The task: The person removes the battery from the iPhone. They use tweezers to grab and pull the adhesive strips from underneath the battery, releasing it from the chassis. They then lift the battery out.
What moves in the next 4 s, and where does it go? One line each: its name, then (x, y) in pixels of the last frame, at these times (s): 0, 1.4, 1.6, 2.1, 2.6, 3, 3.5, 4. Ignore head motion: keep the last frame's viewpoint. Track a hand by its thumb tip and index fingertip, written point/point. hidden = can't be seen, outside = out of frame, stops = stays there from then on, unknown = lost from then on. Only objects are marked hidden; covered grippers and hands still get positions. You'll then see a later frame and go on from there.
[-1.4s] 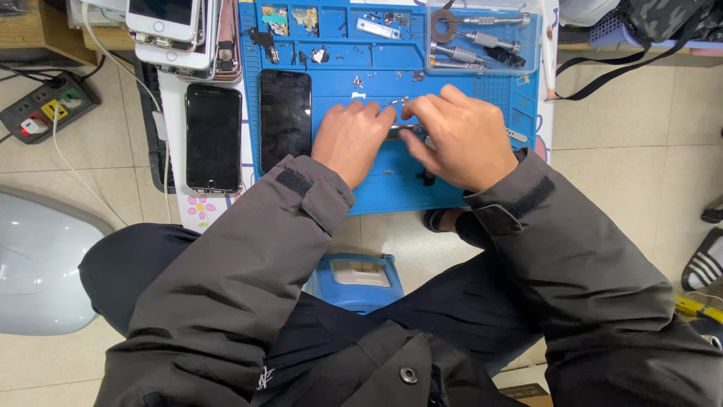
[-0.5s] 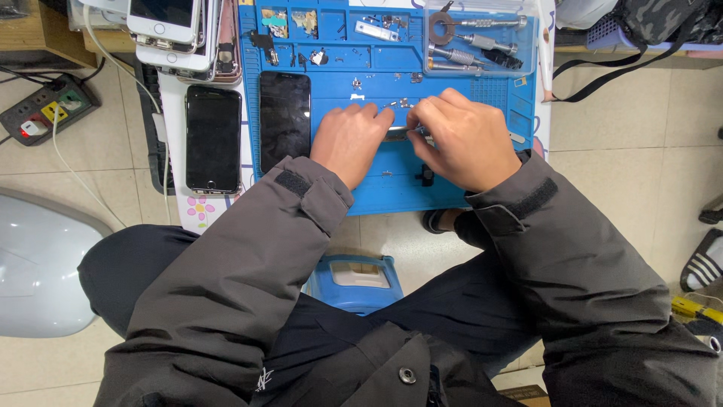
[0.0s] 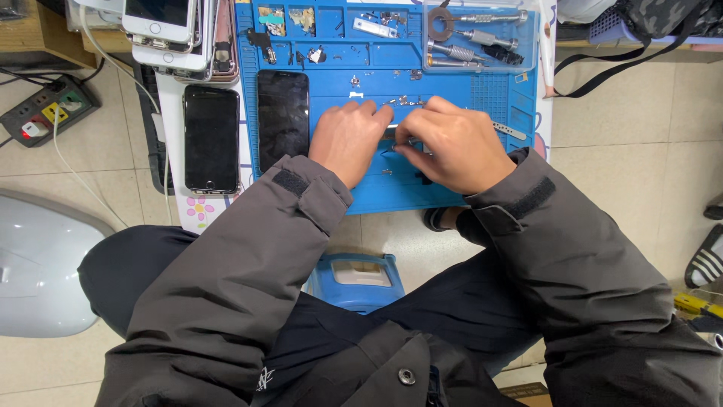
left hand: (370, 126)/(386, 112) (377, 147)/(387, 116) (377, 147)/(387, 118) (381, 146)/(387, 117) (379, 146)/(386, 119) (377, 138)/(386, 118) (373, 135)/(384, 118) (376, 131)/(385, 115)
right hand: (405, 145)/(406, 142) (404, 147)/(406, 142) (407, 142)/(409, 137) (409, 139)/(412, 133) (407, 134)/(410, 127) (406, 135)/(410, 127) (405, 132)/(410, 130) (395, 121)/(401, 119)

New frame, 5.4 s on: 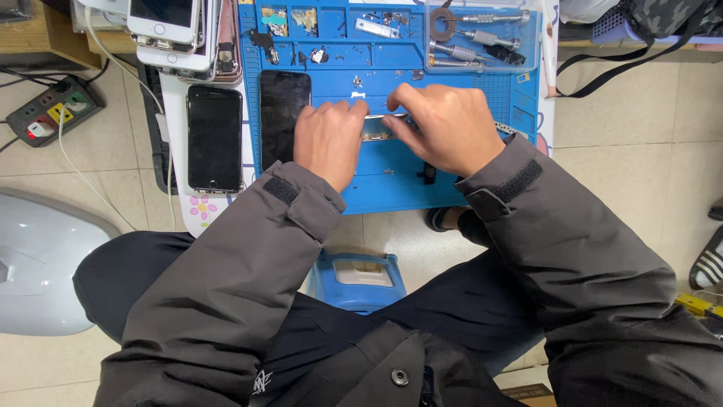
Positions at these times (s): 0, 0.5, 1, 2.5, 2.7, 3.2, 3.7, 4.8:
right hand: (398, 114)/(397, 106) (397, 129)/(392, 113) (400, 122)/(397, 114) (400, 120)/(395, 105) stops

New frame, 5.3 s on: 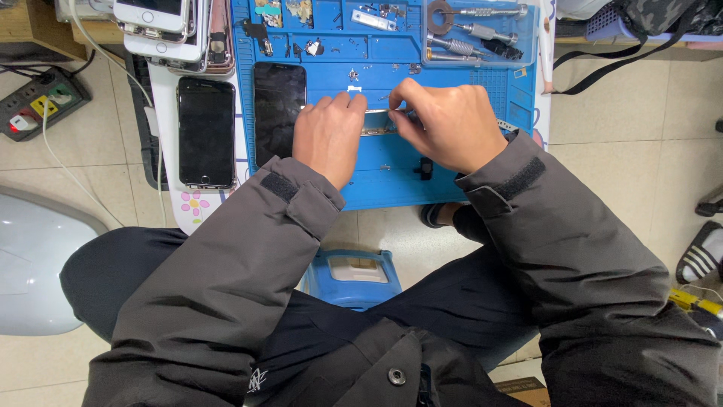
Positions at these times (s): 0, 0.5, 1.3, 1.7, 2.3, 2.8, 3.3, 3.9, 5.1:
blue precision screwdriver: (411, 115) (411, 115) (408, 115) (407, 115) (414, 106) (521, 25) (495, 39) (486, 43) (486, 43)
curved metal tweezers: (505, 124) (505, 124) (505, 124) (505, 124) (505, 124) (505, 124) (505, 124) (499, 126) (420, 141)
right hand: (396, 108)/(400, 105) (399, 112)/(396, 105) (395, 112)/(392, 97) (395, 114)/(391, 99) (398, 108)/(403, 97) (511, 24)/(516, 14) (486, 38)/(486, 35) (502, 126)/(503, 121) (406, 136)/(404, 134)

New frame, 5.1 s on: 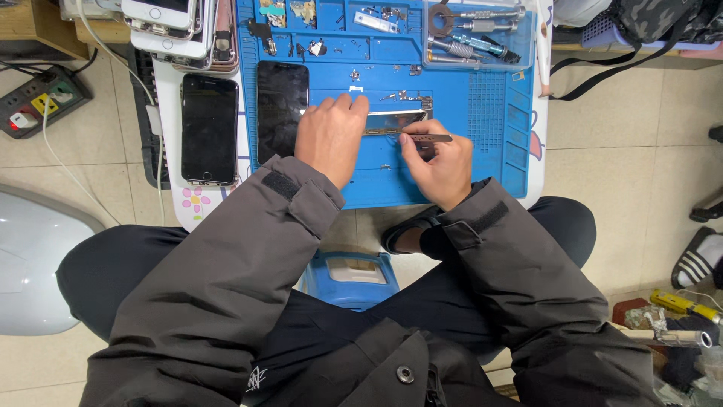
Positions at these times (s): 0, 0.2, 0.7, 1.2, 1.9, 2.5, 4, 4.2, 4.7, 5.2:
curved metal tweezers: (420, 137) (420, 137) (417, 141) (420, 139) (411, 151) stops
right hand: (406, 136)/(404, 133) (405, 135)/(404, 133) (404, 135)/(401, 134) (404, 135)/(402, 134) (400, 147)/(395, 145) stops

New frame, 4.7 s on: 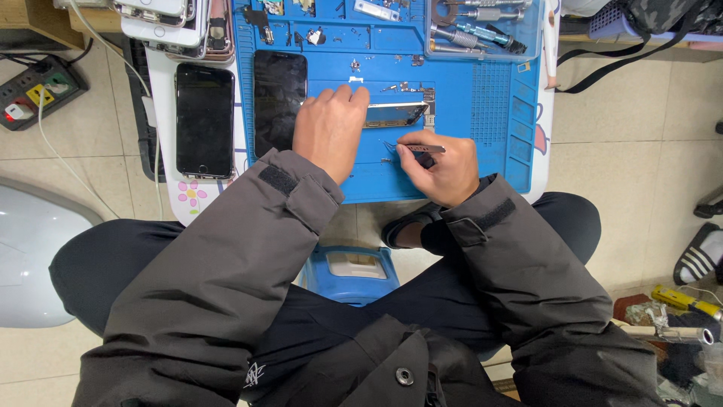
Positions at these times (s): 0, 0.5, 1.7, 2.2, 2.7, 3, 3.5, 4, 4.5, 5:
curved metal tweezers: (417, 147) (416, 149) (443, 24) (437, 20) (482, 35) (427, 136) (412, 139) (411, 139) (468, 35) (430, 24)
left hand: (350, 116)/(359, 96) (349, 116)/(359, 96) (341, 120)/(356, 114) (345, 122)/(358, 107) (340, 119)/(355, 116) (350, 118)/(359, 100) (351, 117)/(359, 100) (352, 117)/(359, 99) (340, 123)/(355, 114) (344, 119)/(357, 111)
right hand: (401, 142)/(398, 142) (401, 145)/(397, 144) (423, 23)/(424, 28) (421, 19)/(420, 21) (448, 28)/(448, 33) (408, 136)/(404, 132) (400, 137)/(398, 135) (400, 137)/(397, 135) (442, 32)/(443, 29) (414, 21)/(418, 20)

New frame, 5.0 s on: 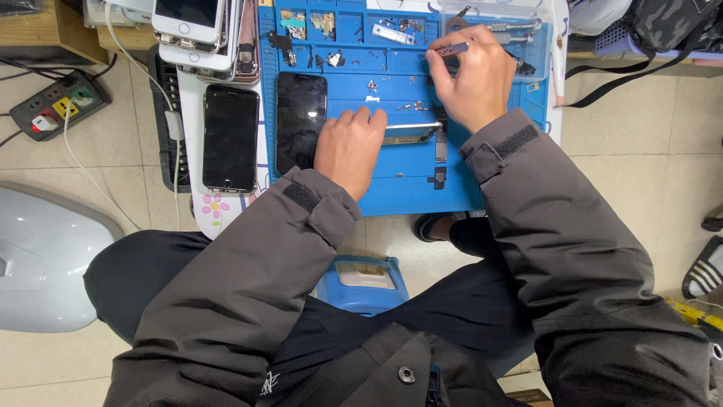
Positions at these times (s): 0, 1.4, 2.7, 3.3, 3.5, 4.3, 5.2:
blue precision screwdriver: (523, 68) (523, 68) (523, 68) (523, 68) (523, 68) (523, 68) (521, 47)
curved metal tweezers: (445, 51) (432, 146) (430, 66) (424, 63) (450, 63) (497, 132) (494, 144)
left hand: (360, 137)/(373, 130) (366, 132)/(374, 120) (361, 137)/(373, 130) (363, 134)/(374, 130) (363, 135)/(374, 129) (366, 139)/(377, 122) (383, 139)/(385, 127)
right hand: (430, 48)/(434, 47) (425, 146)/(424, 143) (417, 64)/(417, 61) (412, 59)/(410, 55) (430, 59)/(432, 54) (496, 156)/(488, 137) (509, 57)/(517, 48)

